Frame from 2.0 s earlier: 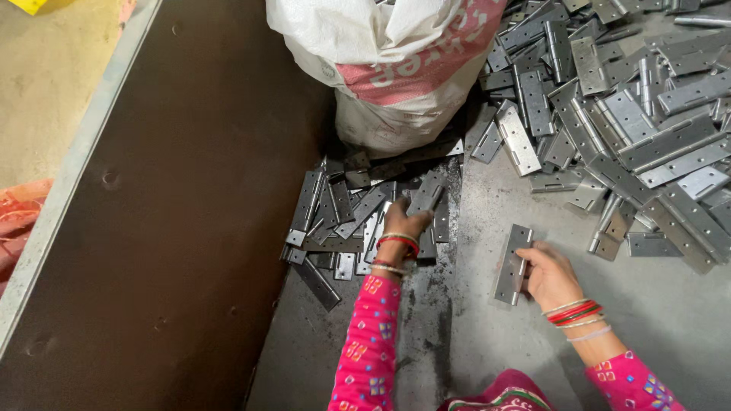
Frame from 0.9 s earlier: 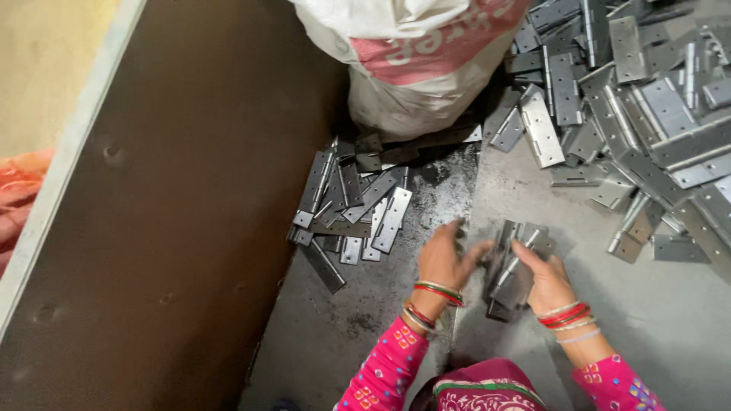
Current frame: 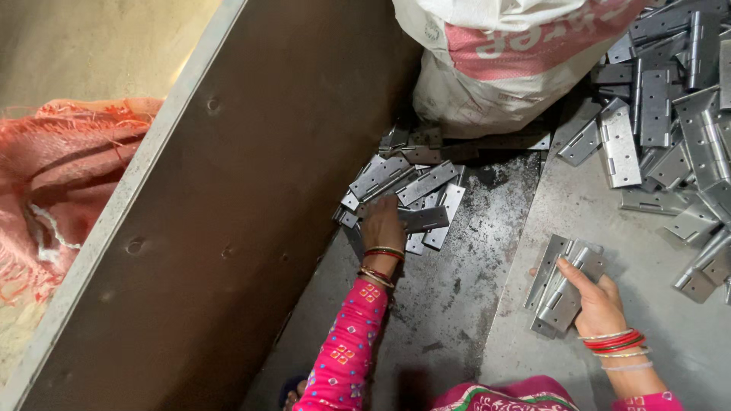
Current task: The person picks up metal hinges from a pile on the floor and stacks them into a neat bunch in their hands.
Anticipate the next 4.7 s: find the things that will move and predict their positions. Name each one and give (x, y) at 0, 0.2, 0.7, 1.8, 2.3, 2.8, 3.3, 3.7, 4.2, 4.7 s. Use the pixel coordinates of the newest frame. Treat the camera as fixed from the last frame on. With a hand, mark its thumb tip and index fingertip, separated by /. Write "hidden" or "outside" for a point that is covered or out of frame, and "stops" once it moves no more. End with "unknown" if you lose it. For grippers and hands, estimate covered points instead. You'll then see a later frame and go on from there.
bunch of steel hinges: (563, 285) (563, 283) (561, 283) (482, 307) (478, 300) (466, 309) (552, 318) (540, 310) (580, 350) (573, 312)
left hand: (402, 221)/(396, 203) (403, 220)/(394, 201) (422, 201)/(391, 186) (426, 284)/(405, 250) (455, 298)/(435, 268) (458, 324)/(449, 288) (520, 346)/(509, 283) (534, 327)/(526, 286) (546, 354)/(549, 286) (554, 328)/(546, 283)
right hand: (564, 264)/(556, 256) (565, 263)/(557, 256) (558, 262)/(555, 254) (482, 289)/(488, 280) (470, 291)/(476, 278) (477, 317)/(485, 288) (567, 347)/(595, 295) (534, 332)/(545, 288) (560, 374)/(585, 303) (559, 333)/(575, 294)

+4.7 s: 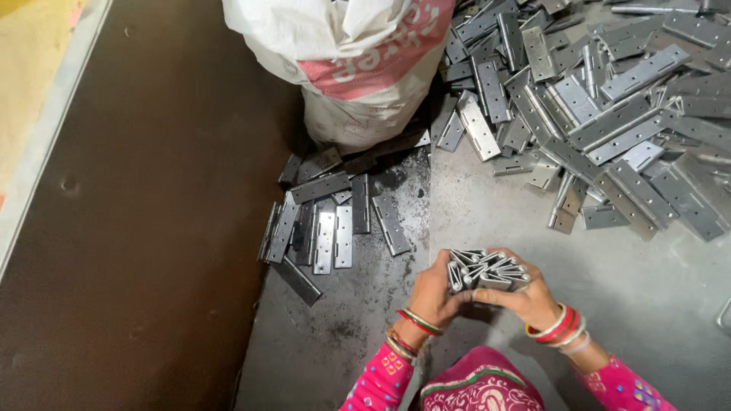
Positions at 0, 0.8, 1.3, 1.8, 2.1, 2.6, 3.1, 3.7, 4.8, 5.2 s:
bunch of steel hinges: (485, 274) (501, 276) (701, 111) hidden hidden hidden hidden hidden hidden hidden
bunch of steel hinges: hidden hidden hidden hidden hidden (394, 225) (392, 234) (392, 235) (361, 278) (380, 206)
dark steel hinge: (297, 280) (297, 280) (297, 280) (297, 280) (297, 260) (298, 225) (328, 297) stops
small bunch of steel hinges: hidden hidden hidden hidden hidden hidden hidden hidden (282, 238) (305, 211)
left hand: (476, 293)/(458, 256) (485, 294)/(463, 265) (637, 206)/(632, 160) (425, 277)/(418, 260) (328, 254)/(303, 247) (322, 240)/(294, 231) (282, 229)/(280, 228) (299, 218)/(286, 216) (294, 244)/(281, 246) (327, 219)/(293, 221)
right hand: (481, 295)/(483, 258) (499, 286)/(492, 269) outside/(719, 79) (566, 191)/(570, 180) (460, 225)/(460, 215) (389, 240)/(401, 206) (395, 248)/(402, 228) (391, 248)/(398, 227) (379, 296)/(374, 260) (377, 227)/(393, 210)

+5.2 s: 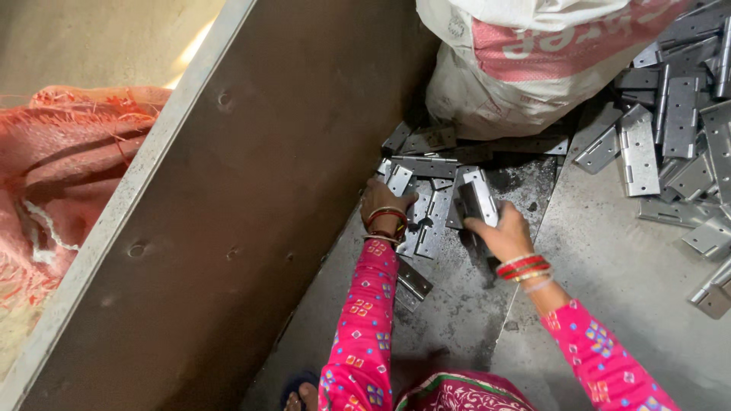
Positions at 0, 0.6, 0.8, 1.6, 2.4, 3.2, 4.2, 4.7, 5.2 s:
bunch of steel hinges: (476, 203) (467, 246) (465, 257) (471, 261) (588, 320) hidden hidden hidden hidden
bunch of steel hinges: hidden hidden hidden hidden hidden hidden (498, 214) (517, 268) (523, 273)
small bunch of steel hinges: (394, 183) (387, 211) (411, 244) hidden hidden hidden hidden hidden hidden
small bunch of steel hinges: hidden hidden hidden hidden hidden hidden (385, 222) (471, 225) (462, 220)
left hand: (414, 197)/(378, 188) (397, 228)/(380, 219) (417, 247)/(409, 232) (460, 278)/(462, 248) (569, 346)/(554, 296) (419, 254)/(394, 239) (394, 243)/(384, 237) (468, 237)/(438, 230) (467, 238)/(443, 229)
right hand: (467, 224)/(488, 211) (462, 247)/(463, 241) (465, 261)/(460, 247) (478, 279)/(475, 251) (594, 309)/(578, 300) (588, 260)/(589, 246) (496, 232)/(508, 222) (512, 275)/(520, 276) (523, 278)/(524, 276)

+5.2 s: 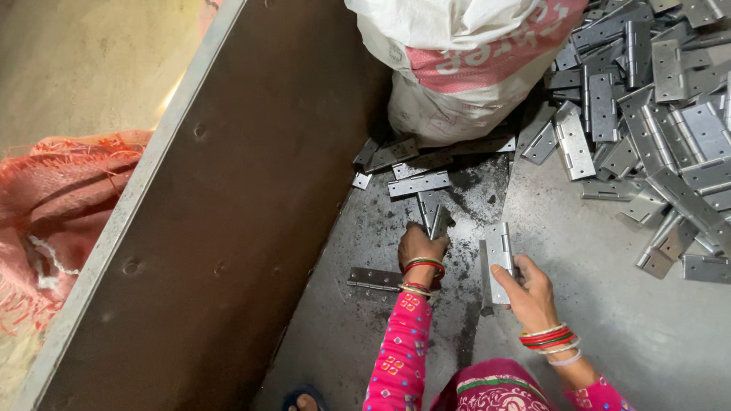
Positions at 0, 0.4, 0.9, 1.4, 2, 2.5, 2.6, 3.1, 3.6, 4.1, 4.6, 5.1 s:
bunch of steel hinges: (497, 264) (514, 268) (516, 275) (515, 276) (477, 258) (525, 296) (523, 300) (504, 294) (517, 316) (504, 289) (532, 310) (538, 308)
dark steel hinge: (376, 279) (376, 279) (376, 279) (376, 279) (376, 279) (380, 284) (384, 283) (492, 299) hidden hidden hidden hidden
small bunch of steel hinges: (437, 223) (422, 208) (440, 199) (427, 204) (469, 255) hidden hidden hidden hidden hidden hidden hidden
steel hinge: (391, 154) (391, 154) (391, 154) (391, 154) (391, 154) (391, 154) (391, 154) (391, 154) (407, 178) (513, 291) hidden hidden
steel hinge: hidden hidden hidden hidden (418, 161) (418, 161) (418, 161) (418, 161) (418, 161) (418, 161) (440, 168) hidden
left hand: (444, 239)/(421, 233) (437, 225)/(419, 218) (426, 215)/(425, 199) (433, 225)/(419, 210) (480, 282)/(462, 256) (385, 299)/(379, 278) (386, 289)/(379, 273) (467, 247)/(463, 237) (410, 194)/(397, 179) (474, 241)/(465, 235) (447, 193)/(433, 183) (403, 162)/(383, 152)
right hand: (497, 268)/(499, 266) (510, 275)/(512, 273) (513, 282)/(514, 279) (513, 289)/(513, 276) (481, 264)/(477, 253) (522, 286)/(513, 282) (517, 289)/(507, 286) (504, 284)/(486, 281) (519, 305)/(503, 291) (512, 284)/(493, 272) (556, 302)/(519, 287) (553, 303)/(525, 284)

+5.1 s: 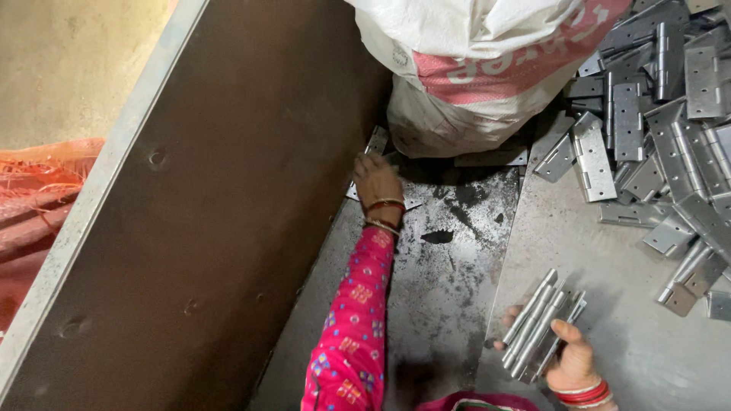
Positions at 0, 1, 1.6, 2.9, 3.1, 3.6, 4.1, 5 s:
bunch of steel hinges: (541, 326) (545, 340) (540, 341) (555, 354) (556, 353) (561, 362) (557, 355) (545, 346)
steel hinge: (375, 146) (373, 163) (385, 182) hidden hidden hidden hidden hidden
steel hinge: (491, 158) (491, 158) (491, 158) (467, 214) (455, 256) (548, 342) (539, 350) hidden
folded steel hinge: hidden hidden hidden (491, 185) (491, 185) (491, 185) (496, 177) (420, 226)
shiny steel hinge: (407, 184) (407, 184) (407, 184) (407, 184) (407, 184) (407, 184) (407, 184) (429, 267)
left hand: (401, 166)/(380, 154) (381, 180)/(359, 180) (400, 194)/(386, 189) (462, 223)/(468, 211) (446, 228)/(443, 218) (569, 333)/(553, 292) (485, 188)/(473, 174) (433, 243)/(419, 230)
right hand: (558, 323)/(527, 300) (557, 340)/(530, 314) (560, 335)/(530, 314) (580, 352)/(536, 319) (583, 350)/(534, 320) (594, 349)/(554, 333) (609, 356)/(542, 318) (580, 347)/(533, 320)

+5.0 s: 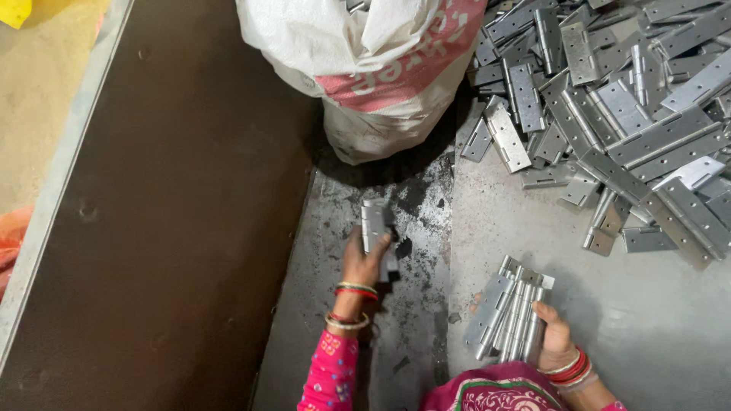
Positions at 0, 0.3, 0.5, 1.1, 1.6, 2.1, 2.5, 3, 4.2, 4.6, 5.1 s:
folded steel hinge: (372, 225) (404, 269) (332, 267) (281, 291) (423, 158) (319, 260) (399, 228) (450, 282) (307, 328) (391, 187) (362, 313)
shiny steel hinge: (387, 260) (371, 271) (359, 278) (323, 302) (323, 302) (323, 302) (323, 302) (323, 302) (323, 302) hidden hidden
left hand: (390, 238)/(378, 229) (411, 286)/(394, 265) (344, 279)/(325, 265) (290, 291)/(280, 292) (434, 162)/(422, 164) (336, 255)/(324, 255) (407, 238)/(395, 236) (450, 289)/(436, 287) (310, 330)/(321, 321) (387, 187)/(392, 182) (358, 311)/(363, 299)
right hand: (536, 304)/(496, 289) (541, 296)/(499, 279) (539, 298)/(495, 278) (536, 294)/(495, 274) (536, 295)/(508, 287) (526, 297)/(491, 288) (529, 298)/(497, 288) (543, 298)/(506, 281) (533, 293)/(510, 284) stops

